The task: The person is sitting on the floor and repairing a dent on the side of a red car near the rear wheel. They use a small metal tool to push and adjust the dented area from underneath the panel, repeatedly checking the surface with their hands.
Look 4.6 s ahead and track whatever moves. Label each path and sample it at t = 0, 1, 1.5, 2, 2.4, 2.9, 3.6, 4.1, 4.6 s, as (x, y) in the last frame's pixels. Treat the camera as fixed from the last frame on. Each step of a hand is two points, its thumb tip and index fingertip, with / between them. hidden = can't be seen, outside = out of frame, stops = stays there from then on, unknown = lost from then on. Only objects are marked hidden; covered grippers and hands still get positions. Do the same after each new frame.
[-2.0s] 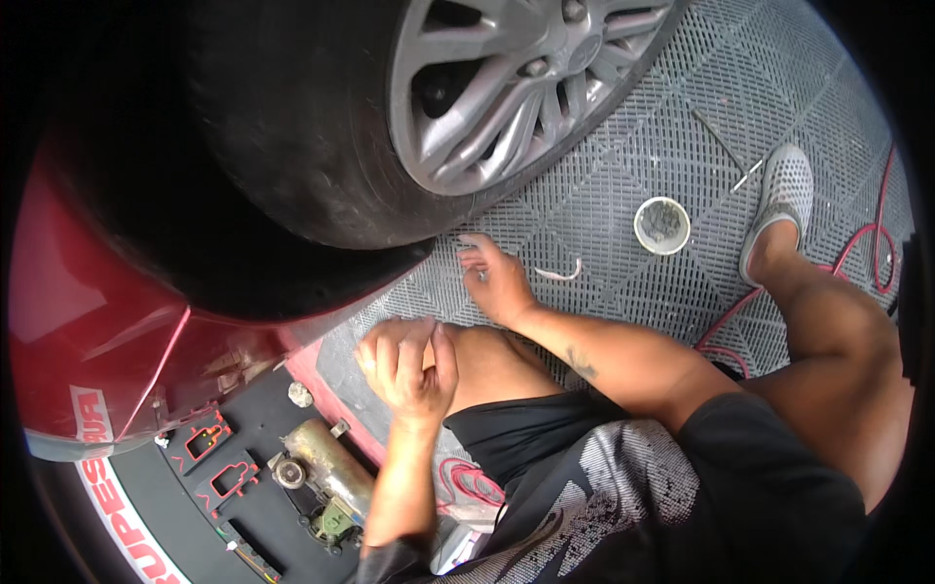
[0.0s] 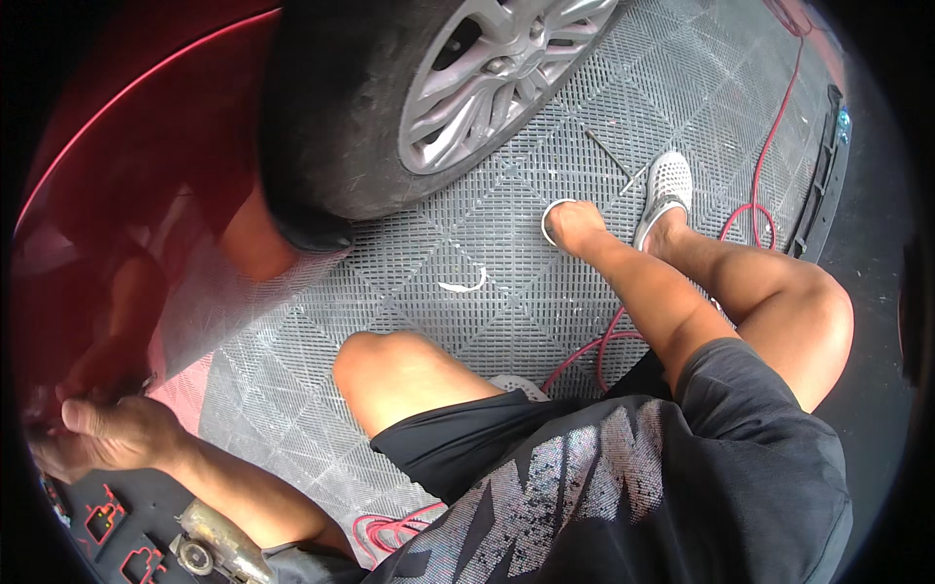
small black plastic clip: hidden hidden hidden hidden hidden hidden hidden (441, 202) (415, 255)
right hand: (565, 228)/(564, 229) (564, 222)/(560, 222) (596, 192)/(588, 187) (573, 209)/(573, 209) (564, 206)/(563, 204) (551, 210)/(550, 212) (530, 202)/(524, 200) (462, 202)/(408, 180) (443, 262)/(408, 245)

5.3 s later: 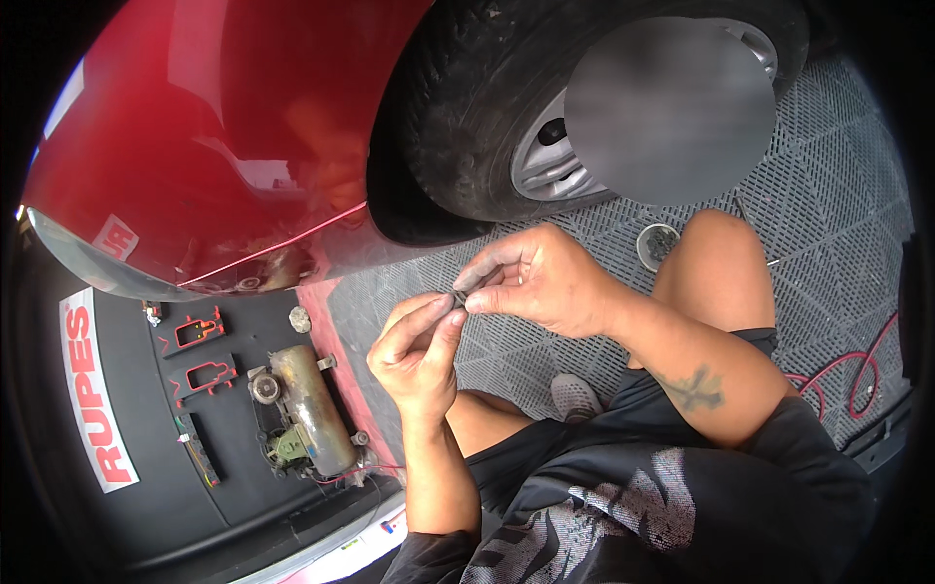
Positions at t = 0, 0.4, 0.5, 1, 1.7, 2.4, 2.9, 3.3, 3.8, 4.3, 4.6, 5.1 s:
small black plastic clip: (457, 299) (461, 302) (462, 301) (488, 309) (464, 258) (390, 293) (424, 260) hidden hidden hidden hidden hidden
left hand: (458, 317)/(443, 299) (465, 323)/(443, 296) (468, 321)/(445, 293) (485, 324)/(472, 302) (350, 293)/(299, 293) (382, 256)/(224, 286) (372, 254)/(221, 298) stops
right hand: (472, 303)/(459, 289) (474, 299)/(463, 293) (474, 300)/(464, 292) (497, 306)/(495, 302) (460, 275)/(457, 255) (401, 301)/(383, 232) (432, 275)/(430, 249) (432, 247)/(420, 225) (426, 253)/(413, 234) (413, 249)/(405, 235) (428, 257)/(414, 234) (414, 273)/(403, 238)

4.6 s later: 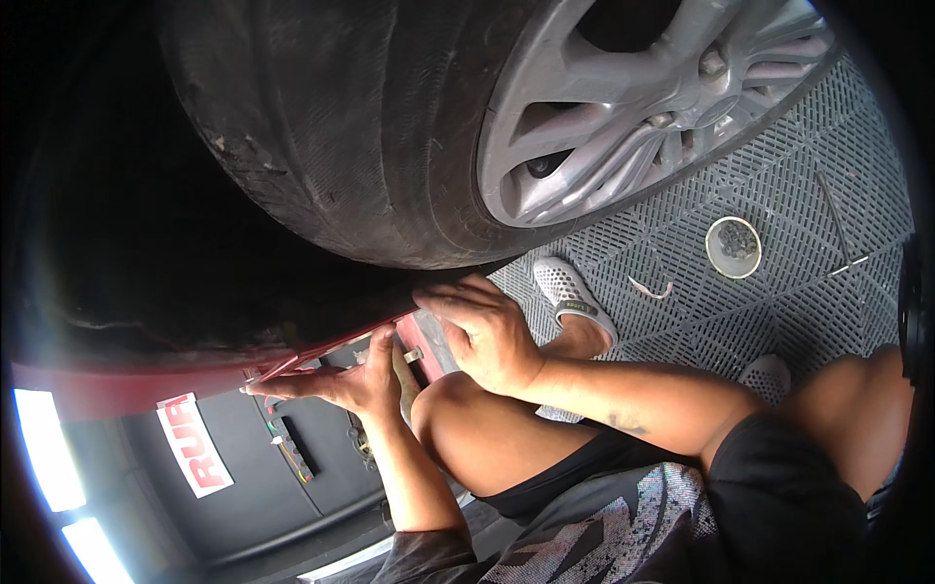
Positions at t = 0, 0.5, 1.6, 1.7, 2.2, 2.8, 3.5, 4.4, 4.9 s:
left hand: (386, 318)/(248, 392) (387, 322)/(245, 395) (174, 431)/(118, 398) (175, 427)/(117, 396) (192, 403)/(124, 402) (206, 367)/(127, 406) (178, 412)/(116, 397) (176, 420)/(117, 391) (182, 439)/(113, 390)
right hand: (447, 309)/(424, 291) (432, 332)/(414, 297) (307, 400)/(297, 342) (307, 399)/(297, 341) (292, 386)/(283, 362) (294, 395)/(281, 369) (327, 396)/(316, 359) (324, 394)/(330, 373) (305, 377)/(303, 335)

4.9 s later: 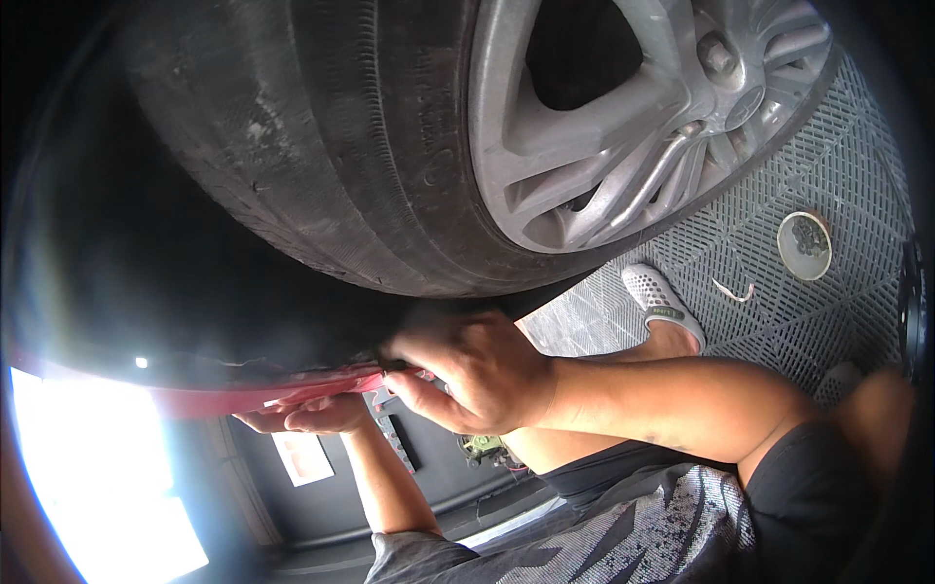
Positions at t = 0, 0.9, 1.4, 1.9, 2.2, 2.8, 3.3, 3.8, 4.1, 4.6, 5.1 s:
right hand: (392, 386)/(392, 354) (351, 362)/(359, 343) (369, 338)/(374, 331) (370, 338)/(383, 334) (378, 338)/(388, 335) (432, 335)/(444, 332) (426, 347)/(429, 343) (470, 339)/(473, 329) (466, 342)/(466, 330) (400, 354)/(392, 353) (406, 361)/(401, 364)

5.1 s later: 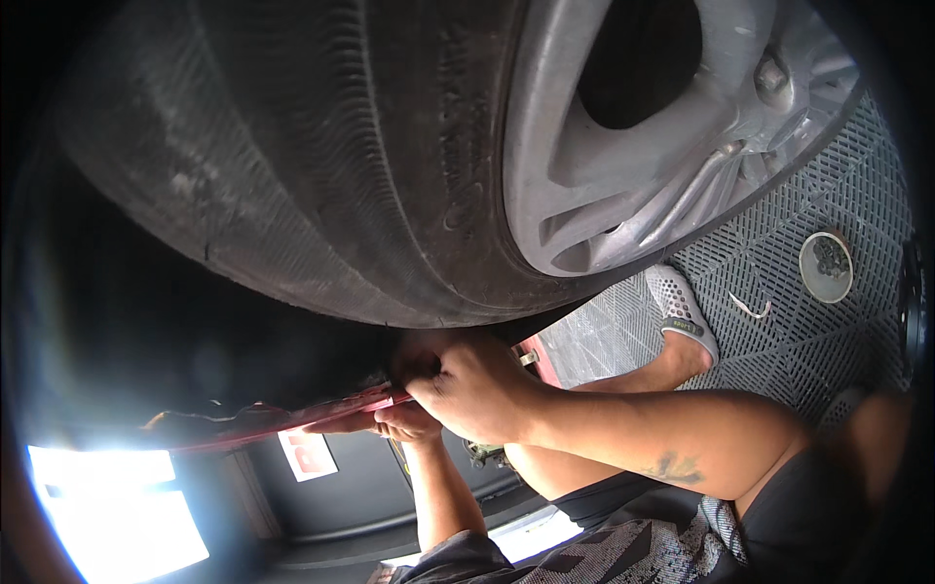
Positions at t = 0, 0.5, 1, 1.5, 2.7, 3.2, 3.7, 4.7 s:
left hand: (363, 411)/(340, 392) (379, 405)/(296, 418) (378, 408)/(303, 410) (379, 415)/(297, 424) (375, 391)/(289, 421) stops
right hand: (414, 379)/(408, 380) (445, 375)/(433, 360) (407, 414)/(393, 407) (368, 408)/(375, 397) (402, 351)/(405, 349) (402, 348)/(399, 346) (402, 367)/(392, 351) (416, 367)/(404, 364)

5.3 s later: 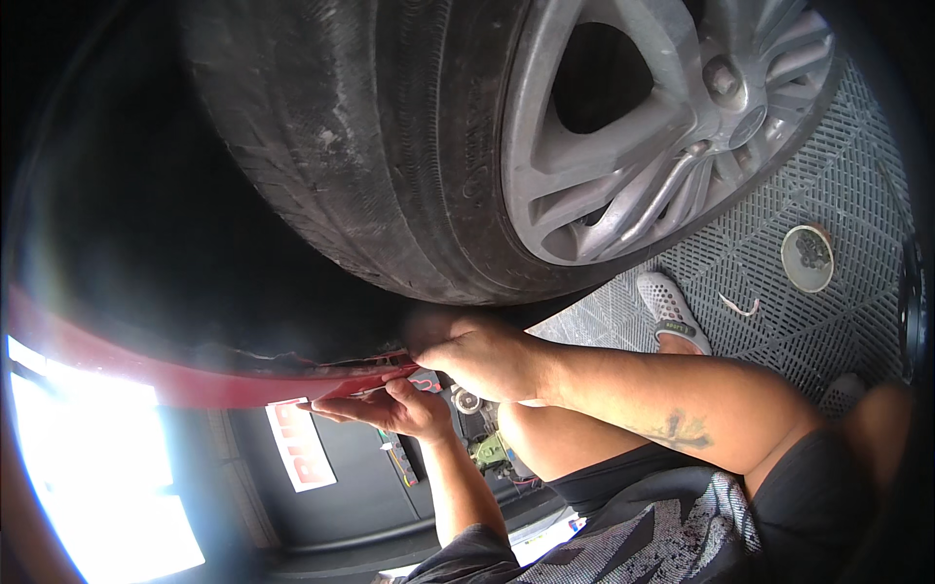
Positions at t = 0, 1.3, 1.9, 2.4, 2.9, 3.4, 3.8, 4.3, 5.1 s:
left hand: (393, 375)/(307, 406) (399, 379)/(327, 395) (449, 334)/(447, 307) (443, 311)/(445, 298) (438, 330)/(427, 312) (593, 387)/(592, 374) (307, 438)/(272, 428) (386, 379)/(370, 375) unknown
right hand: (421, 355)/(411, 369) (429, 342)/(426, 328) (437, 318)/(447, 313) (424, 320)/(442, 312) (421, 325)/(433, 309) (405, 328)/(428, 319) (412, 357)/(428, 359) (424, 341)/(403, 331) (422, 371)/(408, 343)

